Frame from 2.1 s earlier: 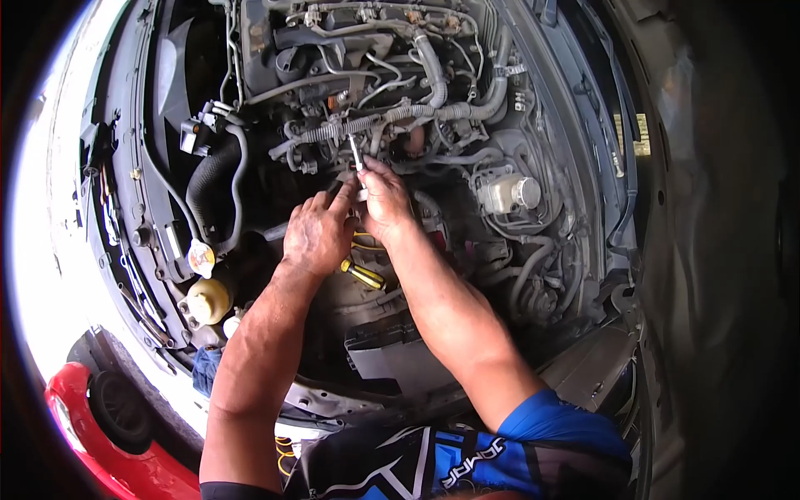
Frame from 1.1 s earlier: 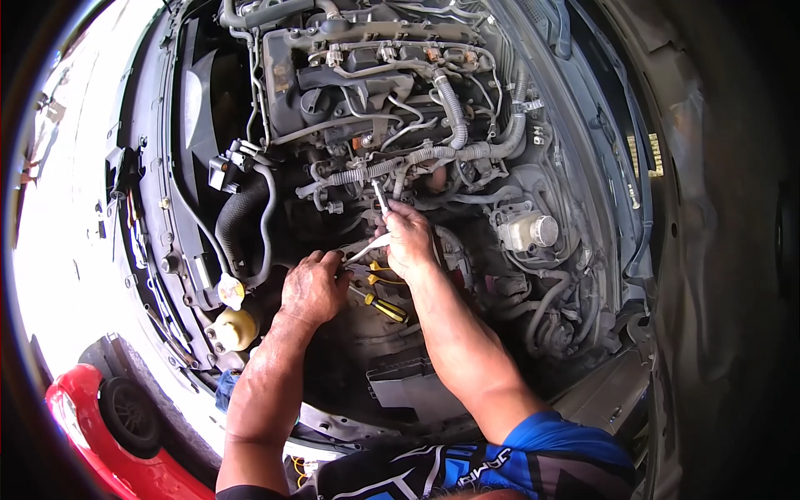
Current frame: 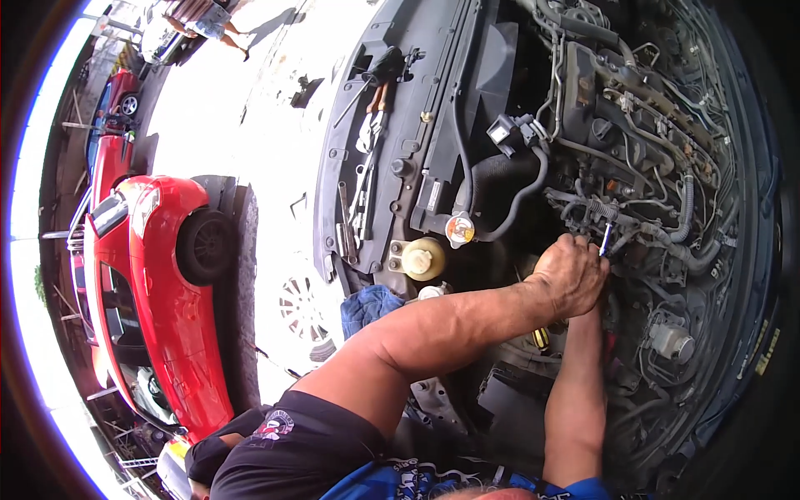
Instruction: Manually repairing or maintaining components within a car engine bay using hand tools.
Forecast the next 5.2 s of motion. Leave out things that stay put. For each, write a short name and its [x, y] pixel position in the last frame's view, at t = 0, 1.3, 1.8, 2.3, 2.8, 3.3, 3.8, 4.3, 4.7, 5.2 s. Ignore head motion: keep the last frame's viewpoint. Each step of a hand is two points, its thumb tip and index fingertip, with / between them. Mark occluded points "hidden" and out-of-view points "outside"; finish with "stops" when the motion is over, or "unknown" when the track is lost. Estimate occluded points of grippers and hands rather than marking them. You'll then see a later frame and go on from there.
ratchet with black grip and socket extension: [602, 252] [571, 269] [621, 324] [641, 287] [641, 287] [637, 288] [663, 287] [670, 279] [649, 302] [632, 291]
left hand: [591, 282]/[587, 265] [563, 329]/[587, 297] [596, 316]/[591, 307] [622, 284]/[627, 272] [622, 292]/[628, 279] [614, 290]/[614, 278] [659, 299]/[653, 287] [697, 353]/[699, 336] [644, 339]/[646, 324] [477, 330]/[477, 319]
right hand: [562, 254]/[571, 250] [588, 251]/[591, 253] [643, 322]/[634, 327] [653, 280]/[646, 281] [656, 275]/[649, 277] [661, 273]/[662, 276] [661, 279]/[654, 277] [659, 288]/[657, 285] [660, 280]/[653, 283] [655, 281]/[652, 283]

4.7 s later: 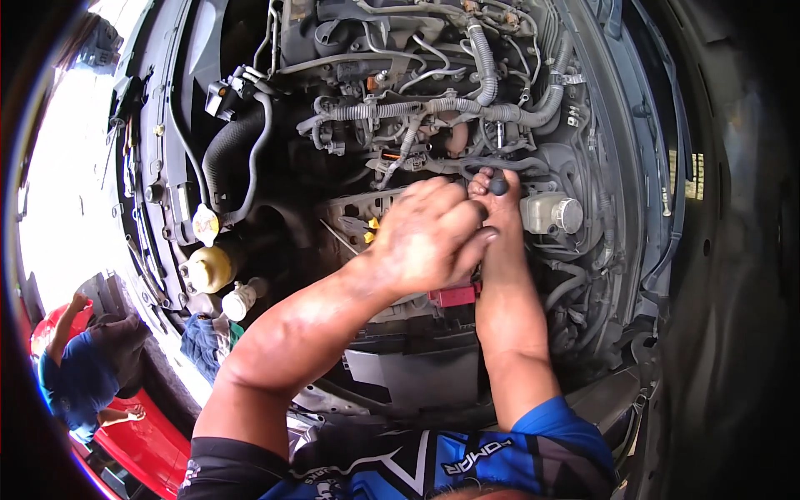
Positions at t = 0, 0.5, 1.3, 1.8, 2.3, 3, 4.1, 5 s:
ratchet with black grip and socket extension: [498, 182] [473, 181] [400, 309] [227, 335] [203, 316] [190, 315] stops
silver box-end wrench: hidden hidden [144, 264] [151, 264] [150, 273] [265, 252] [514, 43] [516, 48]
left hand: [485, 233]/[475, 214] [282, 318]/[272, 308] [172, 295]/[168, 297] [172, 296]/[171, 296] [165, 304]/[164, 298] [245, 339]/[216, 322] [245, 328]/[227, 314] [243, 329]/[227, 314]
right hand: [499, 155]/[492, 161] [493, 158]/[492, 161] [398, 265]/[399, 260] [205, 322]/[217, 309] [190, 312]/[185, 278] [259, 259]/[254, 238] [497, 36]/[507, 43] [506, 42]/[514, 44]

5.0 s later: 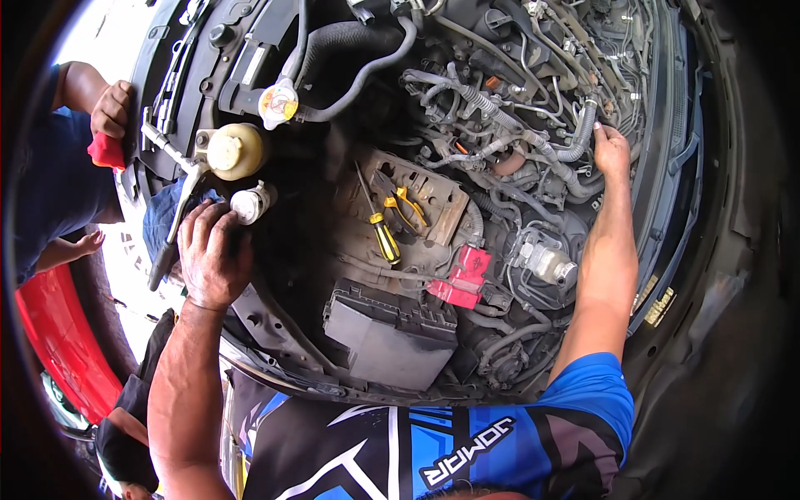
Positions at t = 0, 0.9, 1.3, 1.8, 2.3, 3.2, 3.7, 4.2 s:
silver box-end wrench: [599, 131] [595, 117] [597, 118] [600, 118] [603, 119] [602, 116] [602, 115] hidden
right hand: [597, 123]/[599, 127] [594, 111]/[595, 114] [608, 119]/[612, 118] [608, 98]/[614, 94] [598, 120]/[601, 114] [587, 115]/[586, 123] [594, 115]/[595, 113] [588, 113]/[587, 124]

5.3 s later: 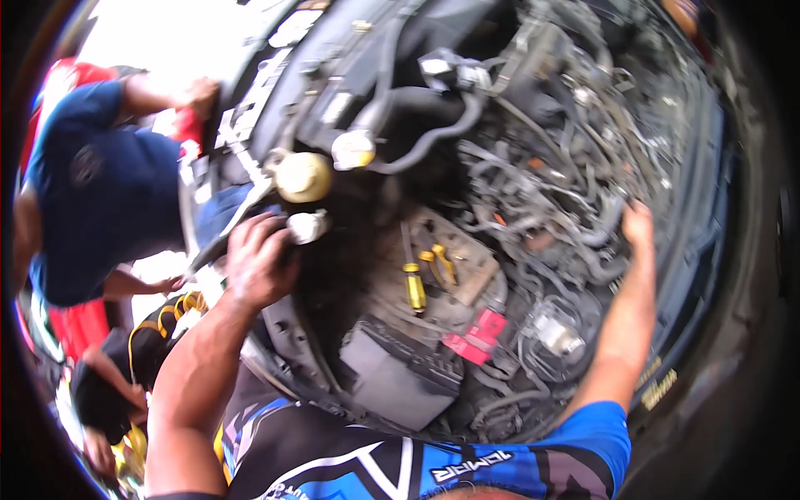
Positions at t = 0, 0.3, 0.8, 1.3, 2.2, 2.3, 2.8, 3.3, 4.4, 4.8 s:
silver box-end wrench: hidden hidden hidden hidden [276, 112] [280, 105] [268, 97] stops
left hand: [289, 251]/[288, 231] [288, 256]/[288, 233] [288, 254]/[288, 231] [289, 256]/[288, 233] [295, 258]/[294, 235] [294, 260]/[294, 236] [293, 259]/[289, 232] [573, 186]/[592, 174] [611, 197]/[627, 166] [616, 194]/[629, 164]
right hand: [621, 199]/[622, 199] [622, 195]/[621, 195] [624, 195]/[627, 188] [619, 198]/[619, 210] [276, 106]/[303, 88] [271, 99]/[298, 91] [554, 167]/[561, 170] [609, 182]/[603, 188] [620, 186]/[617, 188] [627, 183]/[620, 183]

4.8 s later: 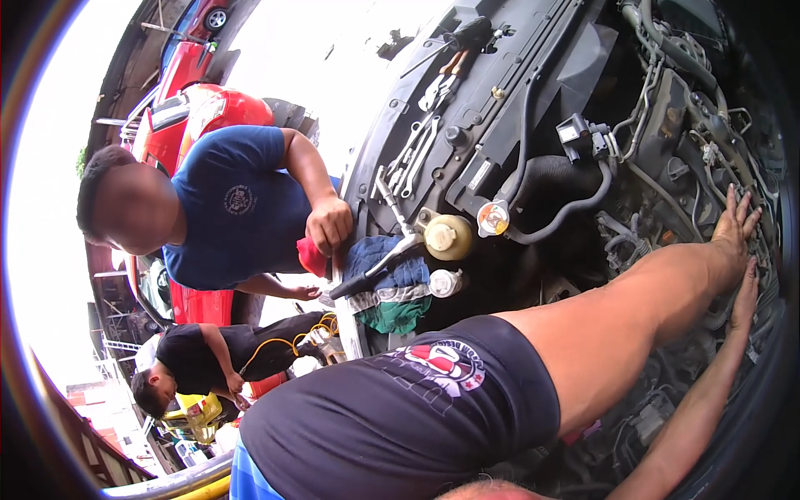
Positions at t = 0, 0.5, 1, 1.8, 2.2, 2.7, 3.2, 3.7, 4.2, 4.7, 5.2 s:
left hand: [744, 269]/[757, 230] [731, 286]/[750, 241] [729, 290]/[751, 245] [727, 290]/[750, 245] [718, 298]/[751, 244] [732, 284]/[752, 237] [735, 276]/[753, 229] [720, 296]/[750, 250] unknown

